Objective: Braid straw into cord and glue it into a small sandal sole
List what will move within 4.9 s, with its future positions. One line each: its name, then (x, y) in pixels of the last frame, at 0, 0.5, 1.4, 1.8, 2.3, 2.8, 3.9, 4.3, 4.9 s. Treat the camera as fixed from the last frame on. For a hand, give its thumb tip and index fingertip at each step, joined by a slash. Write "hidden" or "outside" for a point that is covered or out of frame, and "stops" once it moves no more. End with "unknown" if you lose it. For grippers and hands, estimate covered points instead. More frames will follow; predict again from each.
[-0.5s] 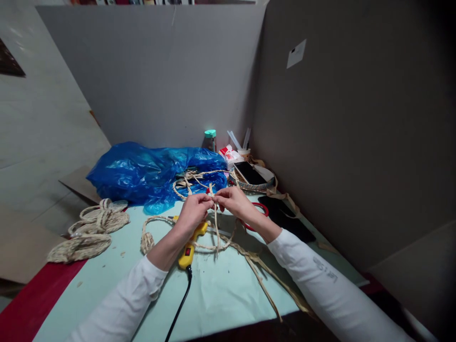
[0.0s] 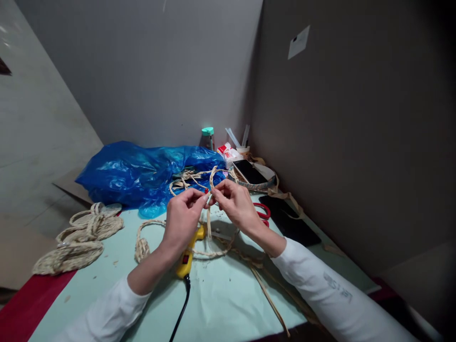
short straw braid with loose strands: (212, 190) (216, 183) (199, 189) (198, 191) (215, 198) (216, 198) (211, 185) (217, 183) (209, 181)
left hand: (208, 196)/(209, 203) (222, 209)/(225, 212) (202, 191)/(201, 202) (204, 192)/(204, 198) (219, 200)/(218, 212) (218, 201)/(219, 213) (202, 192)/(206, 192) (215, 208)/(223, 208) (212, 190)/(211, 203)
right hand: (211, 189)/(213, 196) (216, 182)/(219, 190) (209, 207)/(205, 214) (201, 218)/(198, 222) (214, 183)/(210, 194) (213, 186)/(218, 196) (209, 191)/(212, 202) (215, 186)/(217, 196) (211, 190)/(209, 187)

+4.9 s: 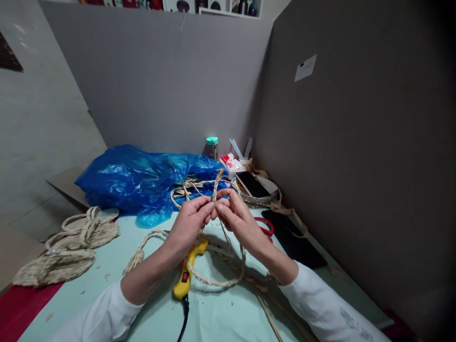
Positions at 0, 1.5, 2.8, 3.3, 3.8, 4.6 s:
short straw braid with loose strands: (215, 194) (220, 202) (224, 194) (218, 194) (213, 196) (213, 199)
left hand: (218, 203)/(216, 217) (224, 209)/(220, 224) (220, 224)/(227, 221) (224, 203)/(225, 212) (215, 206)/(213, 219) (217, 211)/(211, 224)
right hand: (218, 203)/(215, 199) (222, 193)/(219, 201) (223, 198)/(223, 209) (219, 201)/(218, 209) (219, 208)/(219, 215) (222, 196)/(219, 200)

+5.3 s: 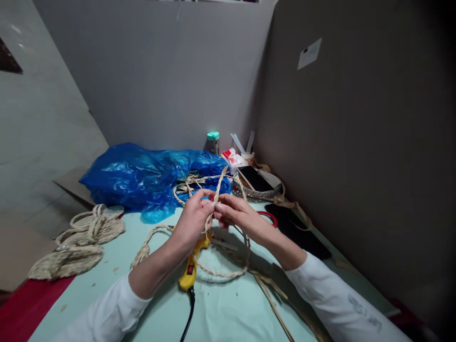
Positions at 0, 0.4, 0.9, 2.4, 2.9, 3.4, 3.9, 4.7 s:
short straw braid with loose strands: (217, 193) (221, 189) (223, 187) (208, 188) (220, 190) (225, 194) (220, 188) (222, 185)
left hand: (221, 201)/(219, 199) (214, 202)/(215, 203) (218, 213)/(223, 219) (212, 199)/(214, 205) (224, 205)/(220, 217) (221, 205)/(225, 213) (213, 199)/(212, 199) (226, 216)/(231, 222)
right hand: (214, 204)/(217, 213) (219, 199)/(222, 212) (222, 198)/(220, 208) (217, 218)/(208, 219) (220, 196)/(217, 199) (223, 193)/(223, 199) (214, 204)/(216, 213) (222, 199)/(222, 205)

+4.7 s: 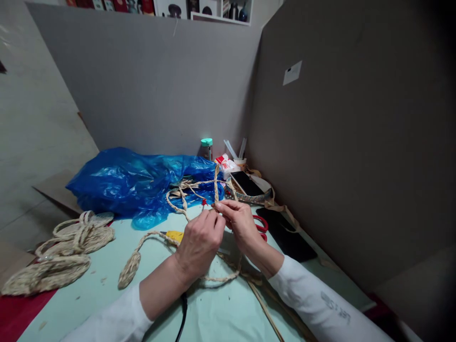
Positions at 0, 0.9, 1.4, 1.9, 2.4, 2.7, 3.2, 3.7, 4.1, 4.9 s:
short straw braid with loose strands: (216, 190) (210, 192) (213, 191) (228, 202) (216, 196) (218, 196) (224, 193) (217, 188) (217, 193) (212, 188)
left hand: (219, 220)/(224, 226) (207, 205)/(210, 212) (212, 207)/(211, 214) (228, 216)/(229, 227) (214, 205)/(210, 199) (209, 206)/(212, 209) (214, 216)/(219, 209) (216, 204)/(219, 206) (212, 208)/(209, 221) (212, 204)/(212, 212)
right hand: (216, 203)/(216, 209) (209, 217)/(208, 225) (211, 204)/(212, 212) (231, 188)/(236, 202) (211, 206)/(208, 215) (213, 205)/(215, 216) (219, 200)/(220, 208) (216, 201)/(216, 211) (216, 210)/(213, 215) (213, 205)/(211, 205)

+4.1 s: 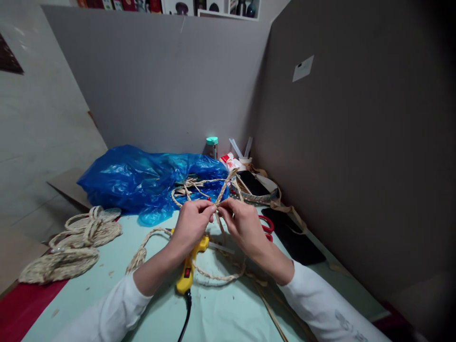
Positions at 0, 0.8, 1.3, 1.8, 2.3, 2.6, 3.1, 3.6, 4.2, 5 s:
short straw braid with loose strands: (222, 192) (218, 187) (221, 188) (218, 188) (221, 189) (217, 189) (206, 194) (191, 209) (225, 197) (215, 204)
left hand: (217, 207)/(214, 219) (218, 203)/(217, 210) (219, 201)/(214, 198) (213, 205)/(216, 211) (226, 223)/(231, 230) (217, 204)/(218, 205) (213, 195)/(211, 194) (183, 196)/(184, 198) (149, 214)/(151, 216) (147, 247)/(138, 251)
right hand: (221, 209)/(218, 214) (218, 203)/(216, 203) (216, 205)/(215, 214) (220, 205)/(218, 212) (220, 205)/(219, 212) (221, 204)/(221, 214) (216, 212)/(218, 220) (211, 220)/(214, 229) (223, 203)/(227, 209) (219, 212)/(221, 220)

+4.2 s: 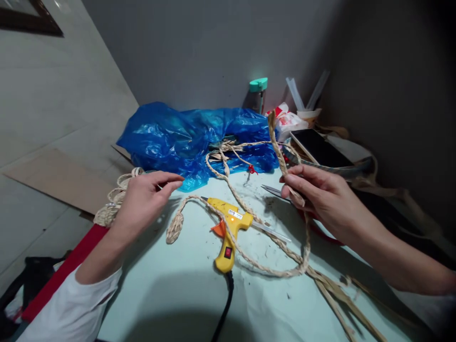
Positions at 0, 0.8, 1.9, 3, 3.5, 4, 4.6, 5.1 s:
short straw braid with loose strands: (283, 166) (266, 175) (223, 253) (232, 227) (231, 230) (224, 224) (224, 219) (222, 214)
long braided straw cord with coiled sole end: (175, 227) (171, 224) (127, 189) (204, 228) (208, 233) (200, 230) (198, 229) (197, 232)
left hand: (181, 181)/(184, 182) (183, 214)/(175, 215) (158, 179)/(153, 172) (217, 217)/(220, 212) (222, 219)/(227, 218) (227, 226)/(227, 229) (224, 221)/(221, 225) (221, 220)/(216, 228)
right hand: (281, 175)/(284, 184) (273, 188)/(273, 197) (246, 248)/(236, 257) (277, 215)/(272, 224) (264, 235)/(274, 251) (261, 236)/(270, 258) (247, 249)/(254, 271) (241, 239)/(235, 251)

